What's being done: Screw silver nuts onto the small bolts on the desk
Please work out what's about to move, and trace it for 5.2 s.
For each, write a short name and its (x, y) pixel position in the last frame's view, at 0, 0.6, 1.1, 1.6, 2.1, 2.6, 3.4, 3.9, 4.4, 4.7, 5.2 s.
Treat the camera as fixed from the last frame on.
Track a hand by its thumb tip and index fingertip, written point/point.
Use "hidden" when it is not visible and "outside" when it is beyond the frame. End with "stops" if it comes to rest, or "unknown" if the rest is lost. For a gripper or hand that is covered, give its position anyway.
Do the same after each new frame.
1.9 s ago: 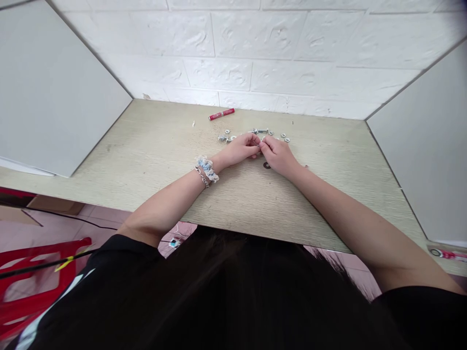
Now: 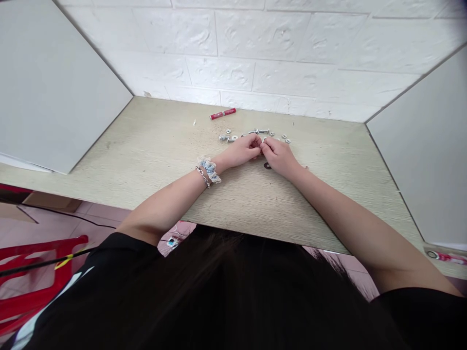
small silver bolt: (261, 143) (262, 142) (262, 142) (262, 142) (262, 142) (262, 142) (262, 141) (260, 133) (260, 139) (259, 139) (249, 124)
left hand: (259, 151)/(260, 149) (260, 150)/(260, 149) (259, 151)/(260, 150) (259, 150)/(260, 149) (259, 151)/(260, 150) (259, 151)/(261, 150) (264, 147)/(264, 145) (257, 136)/(259, 133) (258, 145)/(265, 140) (259, 145)/(265, 141) (251, 127)/(252, 121)
right hand: (260, 144)/(268, 152) (261, 144)/(268, 152) (261, 145)/(268, 152) (260, 144)/(268, 152) (261, 145)/(268, 153) (260, 144)/(268, 152) (260, 139)/(261, 143) (260, 145)/(258, 133) (262, 141)/(262, 143) (263, 142)/(261, 144) (258, 147)/(257, 133)

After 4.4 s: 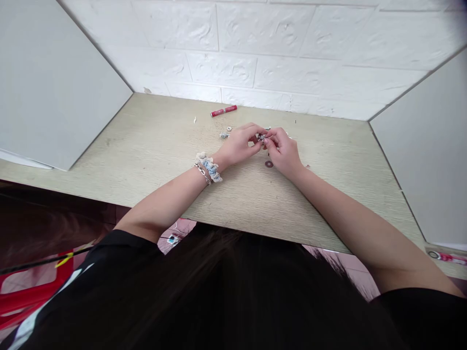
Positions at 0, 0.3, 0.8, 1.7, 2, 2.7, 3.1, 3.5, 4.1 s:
small silver bolt: (261, 137) (260, 137) (251, 122) (250, 122) (249, 119) (250, 121) (251, 122) (252, 123) (254, 128)
left hand: (259, 143)/(266, 138) (260, 143)/(266, 139) (252, 125)/(253, 118) (252, 124)/(251, 119) (252, 119)/(249, 117) (251, 123)/(249, 120) (251, 124)/(250, 122) (253, 125)/(251, 123) (257, 130)/(257, 127)
right hand: (264, 139)/(263, 140) (264, 140)/(262, 142) (259, 145)/(258, 131) (263, 138)/(260, 131) (245, 135)/(247, 126) (249, 129)/(245, 129) (257, 130)/(257, 138) (264, 133)/(257, 131) (274, 111)/(262, 107)

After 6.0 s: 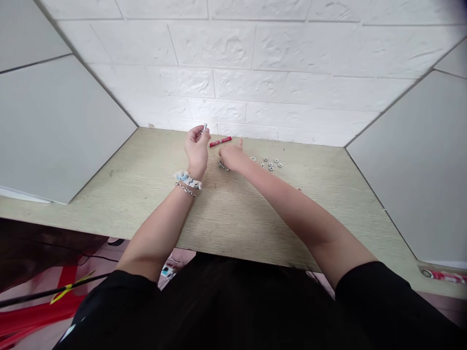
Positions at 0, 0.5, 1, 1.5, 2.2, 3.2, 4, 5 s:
small silver bolt: (205, 128) (250, 156) (247, 153) (234, 143) (256, 159) (245, 153) (252, 166) (251, 165)
short silver bolt: hidden hidden hidden hidden hidden hidden (221, 165) (231, 167)
left hand: (208, 128)/(206, 127) (251, 161)/(252, 154) (249, 157)/(248, 151) (236, 145)/(236, 145) (255, 169)/(260, 158) (246, 156)/(252, 150) (252, 171)/(255, 172) (233, 162)/(231, 161)

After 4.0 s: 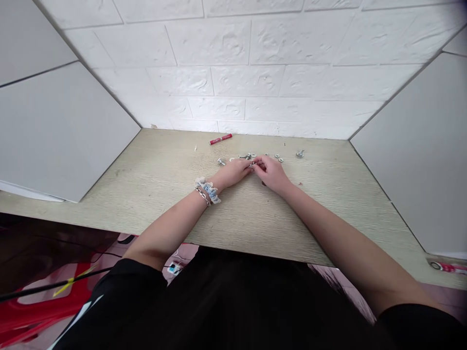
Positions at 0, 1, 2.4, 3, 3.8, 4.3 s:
short silver bolt: (221, 162) (231, 164) (234, 167) stops
left hand: (252, 168)/(255, 168) (232, 159)/(231, 159) (234, 161)/(231, 164) unknown

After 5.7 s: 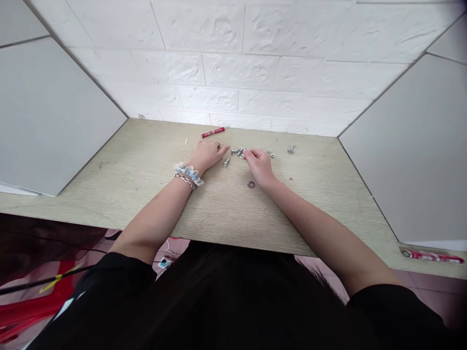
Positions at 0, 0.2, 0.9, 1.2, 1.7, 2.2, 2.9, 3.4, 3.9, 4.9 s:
short silver bolt: (226, 162) (226, 162) (226, 162) (231, 158) (232, 160) (231, 160) (239, 153) (240, 156) (242, 154) (228, 150)
left hand: (228, 146)/(222, 152) (229, 145)/(220, 156) (236, 150)/(225, 163) (233, 159)/(230, 165) (232, 161)/(230, 162) (232, 163)/(231, 161) (240, 155)/(240, 155) (244, 165)/(248, 141) (242, 156)/(249, 143) (231, 139)/(236, 139)

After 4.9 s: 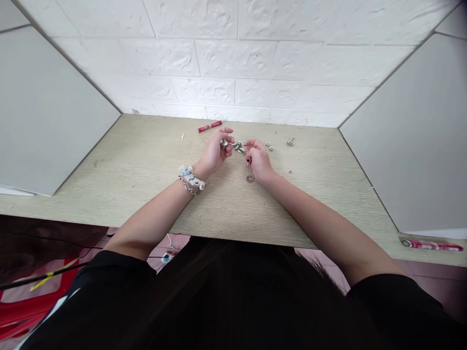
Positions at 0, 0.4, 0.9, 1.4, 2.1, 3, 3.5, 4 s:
short silver bolt: (225, 144) (241, 149) (241, 147) (240, 145) (234, 149) (237, 147) stops
left hand: (228, 132)/(233, 133) (241, 144)/(240, 148) (247, 146)/(236, 157) (239, 146)/(234, 153) (235, 129)/(244, 139) (246, 144)/(244, 133) (238, 141)/(241, 148) (247, 146)/(240, 158)
right hand: (246, 152)/(245, 147) (248, 151)/(243, 147) (238, 152)/(230, 141) (238, 148)/(233, 141) (235, 149)/(231, 148) (232, 157)/(233, 159) (239, 148)/(235, 147) (238, 153)/(237, 145)

